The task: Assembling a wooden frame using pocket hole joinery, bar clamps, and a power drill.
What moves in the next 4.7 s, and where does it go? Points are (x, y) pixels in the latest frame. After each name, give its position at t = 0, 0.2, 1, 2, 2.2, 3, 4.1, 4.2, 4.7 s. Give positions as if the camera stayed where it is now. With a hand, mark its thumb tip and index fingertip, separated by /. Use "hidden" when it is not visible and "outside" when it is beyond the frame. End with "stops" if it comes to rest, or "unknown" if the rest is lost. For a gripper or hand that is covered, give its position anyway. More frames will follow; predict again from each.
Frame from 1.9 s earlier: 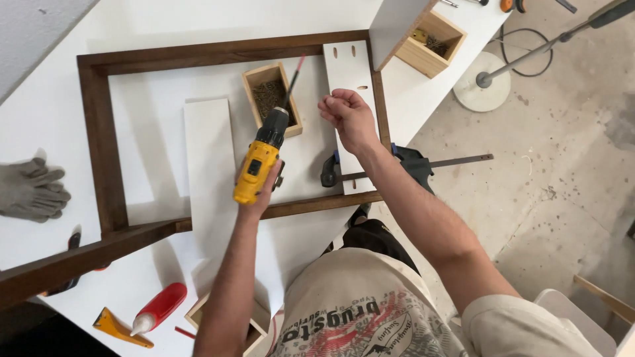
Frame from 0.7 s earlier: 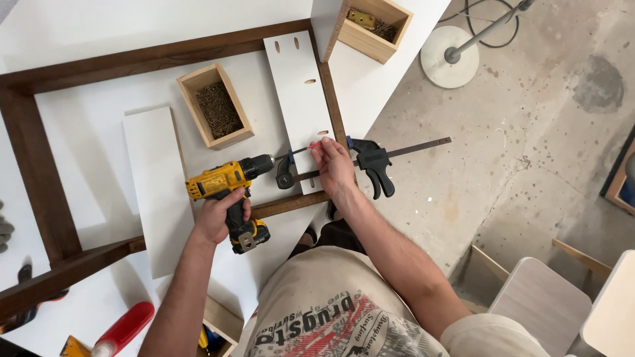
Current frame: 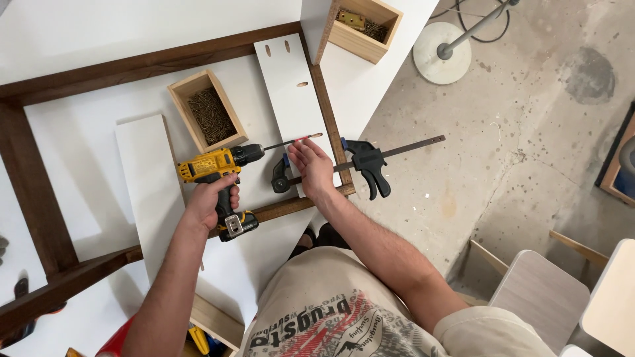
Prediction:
yellow cordless drill: (218, 172) (218, 170) (224, 168) (226, 166) (227, 167) (229, 168) (220, 175) (216, 184) (237, 228)
left hand: (238, 175)/(236, 183) (239, 173)/(236, 182) (244, 175)/(248, 176) (248, 173)/(246, 180) (249, 172)/(247, 179) (252, 172)/(250, 180) (240, 177)/(246, 182) (241, 185)/(243, 192) (251, 215)/(240, 208)
right hand: (304, 147)/(306, 140) (304, 148)/(307, 141) (343, 128)/(346, 119) (330, 165)/(337, 140) (332, 165)/(338, 139) (329, 162)/(338, 140) (326, 142)/(337, 130) (328, 142)/(338, 126) (262, 220)/(246, 189)

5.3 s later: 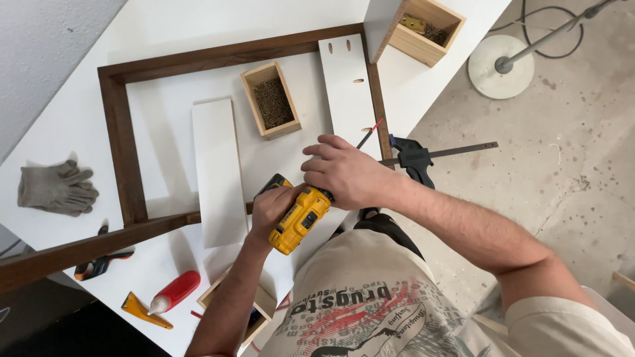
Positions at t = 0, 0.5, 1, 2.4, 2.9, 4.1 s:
yellow cordless drill: (303, 215) (300, 205) (300, 201) (263, 169) (269, 168) (277, 157)
left hand: (311, 205)/(305, 187) (313, 198)/(305, 192) (312, 194)/(306, 194) (282, 163)/(276, 160) (283, 169)/(274, 166) (328, 155)/(324, 152)
right hand: (314, 192)/(304, 177) (311, 171)/(308, 168) (321, 174)/(305, 161) (284, 144)/(278, 142) (289, 149)/(276, 136) (434, 154)/(396, 164)

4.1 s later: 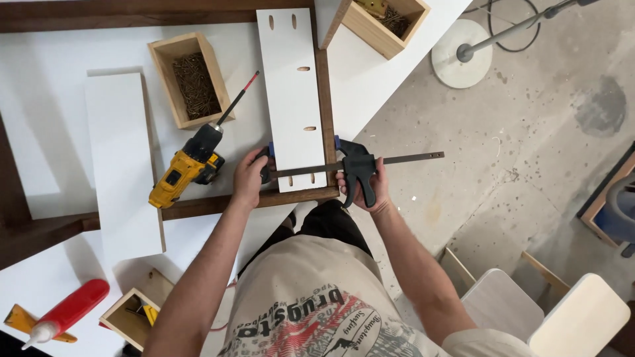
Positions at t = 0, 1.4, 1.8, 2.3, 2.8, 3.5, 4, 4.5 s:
black bar clamp with blue pads: (358, 165) (355, 94) (354, 83) (353, 82) (356, 80) stops
left hand: (265, 155)/(263, 148) (241, 94)/(242, 86) (240, 85)/(241, 82) (237, 83)/(241, 80) (329, 140)/(325, 130) (303, 41)/(312, 16) (270, 8)/(253, 20) (266, 11)/(263, 29)
right hand: (382, 158)/(342, 166) (355, 105)/(340, 113) (353, 91)/(337, 101) (350, 88)/(340, 101) (352, 90)/(336, 98) (354, 90)/(339, 103) stops

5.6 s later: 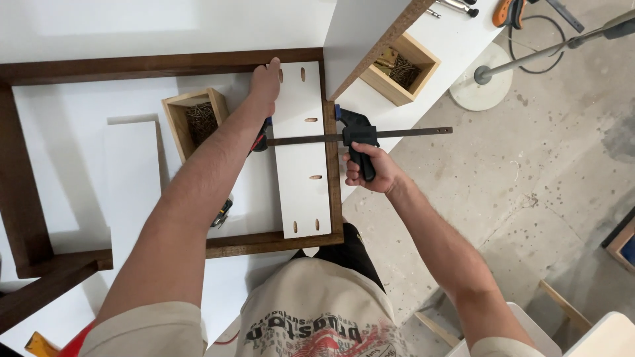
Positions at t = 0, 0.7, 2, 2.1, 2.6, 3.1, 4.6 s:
yellow cordless drill: (222, 212) (222, 212) (161, 243) (133, 272) (124, 325) (121, 299) (187, 255)
left hand: (273, 57)/(277, 74) (273, 59)/(271, 75) (193, 232)/(196, 220) (172, 253)/(181, 252) (156, 311)/(164, 318) (157, 288)/(157, 271) (215, 254)/(222, 239)
right hand: (352, 143)/(348, 159) (347, 143)/(349, 158) (247, 196)/(245, 192) (230, 179)/(225, 175) (218, 138)/(215, 148) (193, 149)/(197, 151) (289, 160)/(283, 155)

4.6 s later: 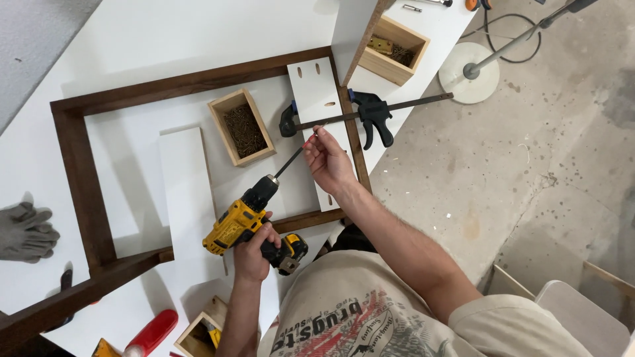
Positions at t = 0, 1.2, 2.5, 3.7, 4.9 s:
yellow cordless drill: (246, 222) (224, 219) (195, 163) (236, 128) (238, 131)
small screw: (316, 132) (307, 140) (305, 112) (330, 104) hidden
left hand: (268, 224)/(271, 213) (246, 226)/(253, 216) (218, 166)/(222, 172) (254, 128)/(252, 138) (259, 136)/(258, 143)
right hand: (321, 131)/(316, 128) (307, 146)/(306, 146) (289, 205)/(283, 195) (363, 169)/(361, 169) (346, 104)/(343, 96)

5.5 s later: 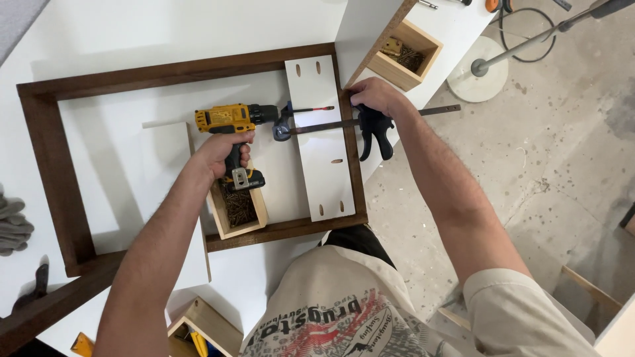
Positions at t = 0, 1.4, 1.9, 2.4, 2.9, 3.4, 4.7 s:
yellow cordless drill: (232, 127) (237, 126) (237, 125) (235, 123) (211, 119) (247, 217) (279, 192)
left hand: (254, 133)/(250, 142) (260, 131)/(252, 141) (259, 130)/(257, 140) (255, 118)/(260, 133) (229, 117)/(235, 129) (275, 221)/(270, 214) (300, 208)/(263, 195)
right hand: (349, 104)/(346, 93) (348, 103)/(344, 93) (349, 105)/(346, 96) (353, 131)/(348, 118) (343, 207)/(341, 203) (362, 186)/(361, 186) (357, 180)/(356, 174)

